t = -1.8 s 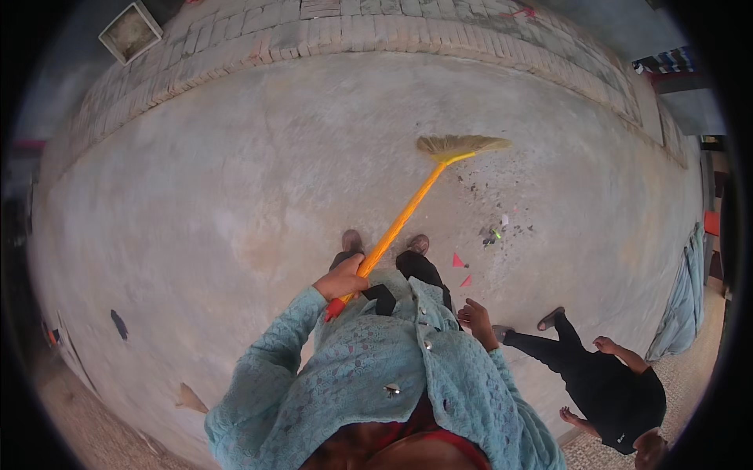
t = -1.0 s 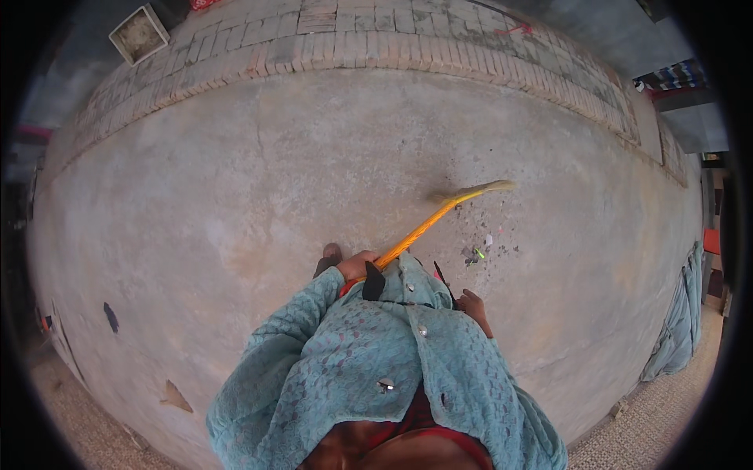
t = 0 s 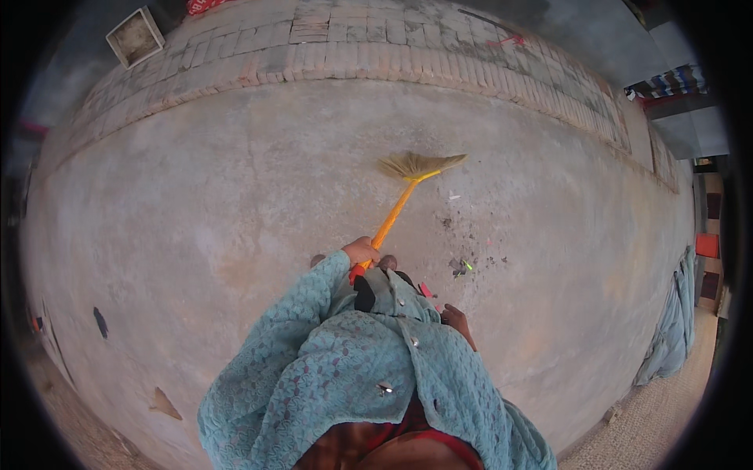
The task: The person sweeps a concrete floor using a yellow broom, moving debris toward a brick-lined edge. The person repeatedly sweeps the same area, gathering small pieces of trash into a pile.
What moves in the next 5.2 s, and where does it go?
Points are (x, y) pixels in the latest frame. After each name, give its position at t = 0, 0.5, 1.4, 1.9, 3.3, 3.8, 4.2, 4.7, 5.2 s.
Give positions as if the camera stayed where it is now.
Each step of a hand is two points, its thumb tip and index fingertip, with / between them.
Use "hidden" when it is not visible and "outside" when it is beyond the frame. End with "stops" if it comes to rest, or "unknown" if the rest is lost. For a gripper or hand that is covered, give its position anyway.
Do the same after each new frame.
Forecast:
yellow broom with orange handle: (402, 201) (417, 232) (421, 230) (422, 230) (419, 219) (404, 229) (396, 233) (407, 238) (411, 227)
white paper scrap: (454, 197) hidden hidden hidden hidden hidden hidden hidden (450, 216)
left hand: (378, 259)/(376, 252) (370, 283)/(370, 279) (365, 277)/(370, 277) (363, 275)/(363, 272) (360, 274)/(362, 265) (346, 279)/(348, 272) (338, 281)/(339, 276) (336, 295)/(342, 288) (344, 288)/(351, 280)
right hand: (446, 311)/(445, 304) (438, 312)/(439, 305) (431, 312)/(433, 304) (426, 310)/(427, 303) (436, 297)/(438, 289) (439, 300)/(438, 292) (435, 297)/(433, 290) (433, 304)/(431, 297) (403, 264)/(401, 261)

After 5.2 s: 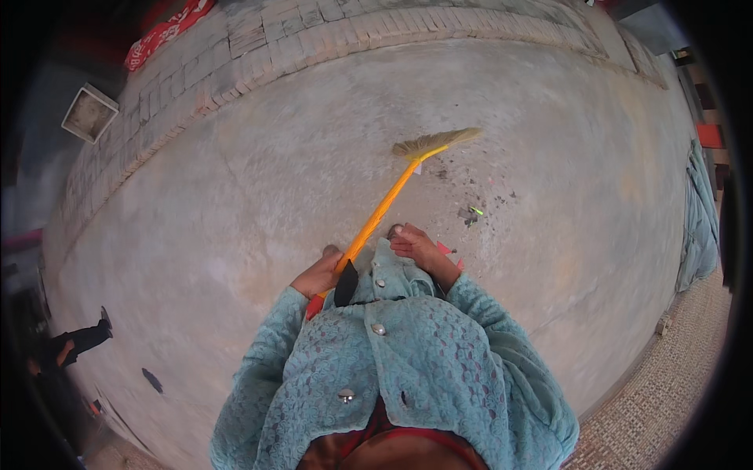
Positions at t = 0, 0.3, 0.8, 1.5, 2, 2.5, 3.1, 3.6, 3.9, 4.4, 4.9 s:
yellow broom with orange handle: (394, 193) (369, 170) (347, 202) (494, 186) (430, 161) (453, 114) (388, 95) (511, 135) (532, 192) (472, 236) (490, 127)
pink triangular paper scrap: (444, 248) (444, 248) (444, 248) (444, 248) (444, 248) (444, 248) (444, 248) (444, 248) (444, 248) (444, 248) (489, 160)
pink triangular paper scrap: (460, 264) (460, 264) (460, 264) (460, 264) (460, 264) (460, 264) (460, 264) (460, 264) (460, 264) (460, 264) (484, 220)
white paper scrap: (418, 169) (468, 174) (468, 174) (468, 174) (468, 174) (468, 174) (468, 174) (468, 174) (468, 174) (468, 174) (489, 131)
left hand: (346, 274)/(351, 263) (359, 260)/(356, 254) (333, 258)/(336, 256) (340, 243)/(338, 238) (298, 279)/(296, 278) (300, 223)/(301, 221) (255, 229)/(257, 232) (293, 146)/(292, 148) (307, 122)/(305, 124) (344, 85)/(343, 88) (319, 80)/(317, 83)
right hand: (399, 232)/(399, 229) (350, 204)/(349, 207) (365, 218)/(363, 219) (510, 233)/(506, 218) (452, 185)/(448, 181) (473, 165)/(470, 151) (404, 117)/(402, 115) (508, 163)/(509, 160) (504, 225)/(509, 221) (461, 244)/(460, 245) (480, 131)/(481, 134)

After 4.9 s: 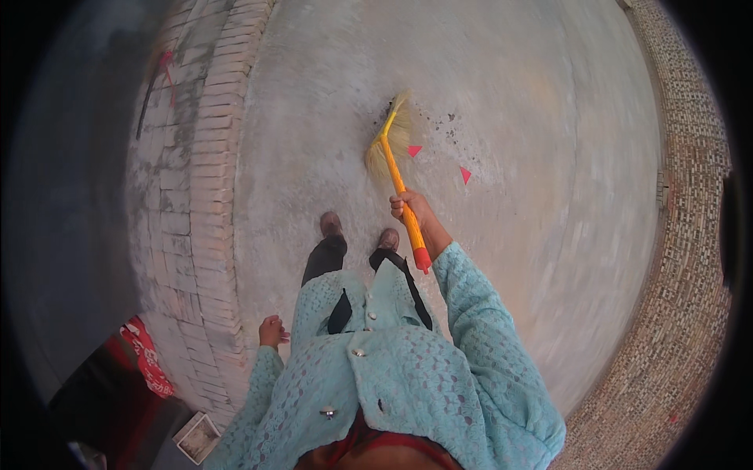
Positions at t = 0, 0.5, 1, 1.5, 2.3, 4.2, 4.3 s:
yellow broom with orange handle: (394, 172) (457, 193) (439, 201) (371, 132) (463, 176) (275, 118) (282, 120)
pink triangular paper scrap: (414, 150) (400, 130) (400, 130) (315, 82) (326, 75) hidden hidden
white paper scrap: (379, 135) (332, 100) (292, 131) stops
dark debris clump with green scrap: (449, 173) (449, 173) (449, 173) (449, 173) (449, 173) (269, 100) (264, 103)
left hand: (279, 321)/(279, 317) (292, 306)/(291, 301) (293, 315)/(292, 310) (285, 304)/(285, 300) (282, 307)/(279, 303) (256, 265)/(247, 252) (256, 263)/(247, 251)
right hand: (396, 195)/(398, 187) (470, 262)/(476, 233) (442, 233)/(444, 218) (394, 191)/(404, 167) (459, 198)/(461, 195) (302, 160)/(314, 136) (311, 166)/(324, 140)

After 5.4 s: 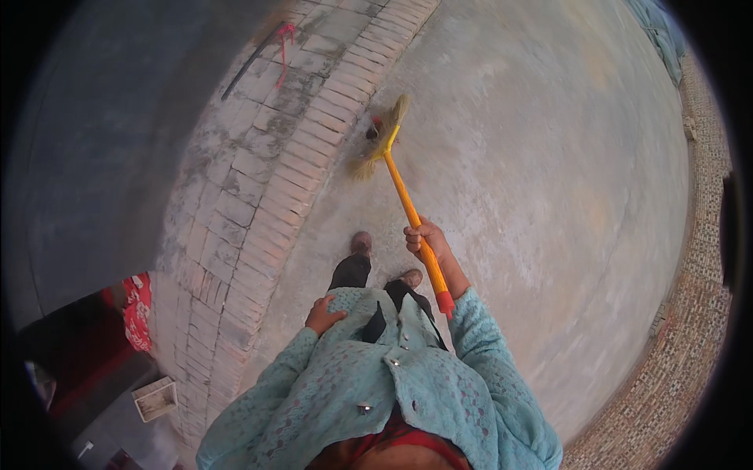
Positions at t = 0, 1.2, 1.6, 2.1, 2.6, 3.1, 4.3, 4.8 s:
yellow broom with orange handle: (401, 190) (437, 239) (383, 222) (440, 232) (496, 346) (482, 241) (511, 281) (564, 281)
left hand: (344, 315)/(333, 296) (343, 311)/(333, 292) (339, 309)/(330, 291) (346, 304)/(337, 285) (355, 295)/(347, 281) (344, 298)/(339, 284) (359, 281)/(357, 271) (428, 267)/(422, 264)
right hand: (414, 232)/(412, 216) (448, 320)/(455, 290) (383, 250)/(388, 233) (447, 304)/(448, 278) (476, 374)/(479, 367) (464, 275)/(468, 263) (488, 305)/(491, 292) (530, 342)/(537, 323)

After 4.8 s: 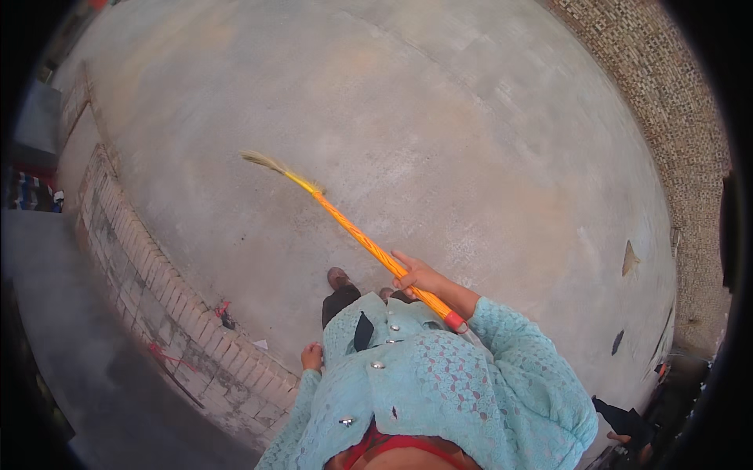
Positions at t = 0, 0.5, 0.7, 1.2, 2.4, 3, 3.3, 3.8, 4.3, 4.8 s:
yellow broom with orange handle: (341, 219) (512, 179) (497, 170) (370, 189) (393, 210) (408, 162) (486, 165) (414, 154) (349, 194) (461, 151)
left hand: (320, 343)/(319, 342) (322, 332)/(321, 331) (332, 350)/(328, 351) (335, 318)/(333, 317) (341, 301)/(338, 301) (343, 320)/(340, 321) (340, 311)/(336, 312) (346, 329)/(344, 329) (340, 327)/(339, 326) (331, 323)/(329, 324)
right hand: (400, 287)/(393, 253) (505, 209)/(508, 201) (490, 195)/(492, 191) (402, 227)/(390, 211) (411, 225)/(408, 224) (474, 201)/(457, 188) (499, 195)/(497, 184) (420, 175)/(419, 170) (401, 214)/(379, 206) (480, 196)/(477, 177)

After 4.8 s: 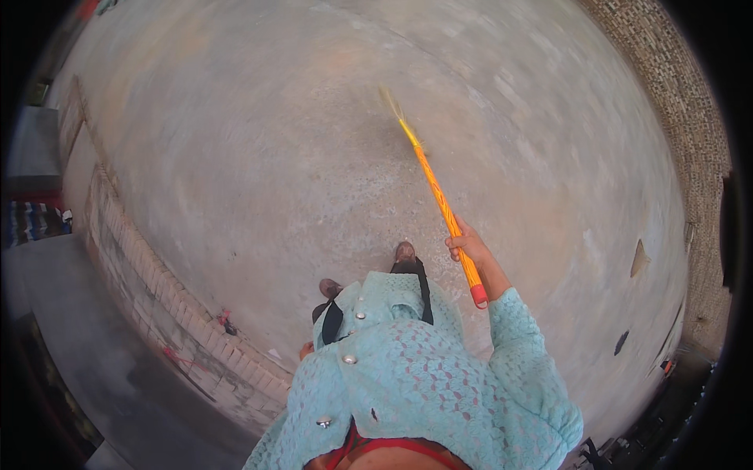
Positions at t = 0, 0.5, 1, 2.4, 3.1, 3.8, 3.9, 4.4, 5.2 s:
yellow broom with orange handle: (433, 186) (386, 208) (449, 214) (213, 297) (233, 240) (196, 342) (189, 333) (196, 302) (190, 363)
left hand: (315, 340)/(315, 339) (310, 337)/(309, 337) (314, 333)/(312, 333) (244, 322)/(272, 318) (244, 268)/(250, 266) (240, 363)/(244, 358) (231, 359)/(235, 351) (216, 312)/(219, 310) (230, 396)/(234, 387)
right hand: (449, 243)/(453, 214) (409, 252)/(407, 230) (460, 284)/(467, 253) (242, 303)/(239, 291) (258, 248)/(263, 245) (256, 188)/(262, 182) (285, 159)/(292, 157) (219, 179)/(224, 170) (240, 175)/(240, 176)

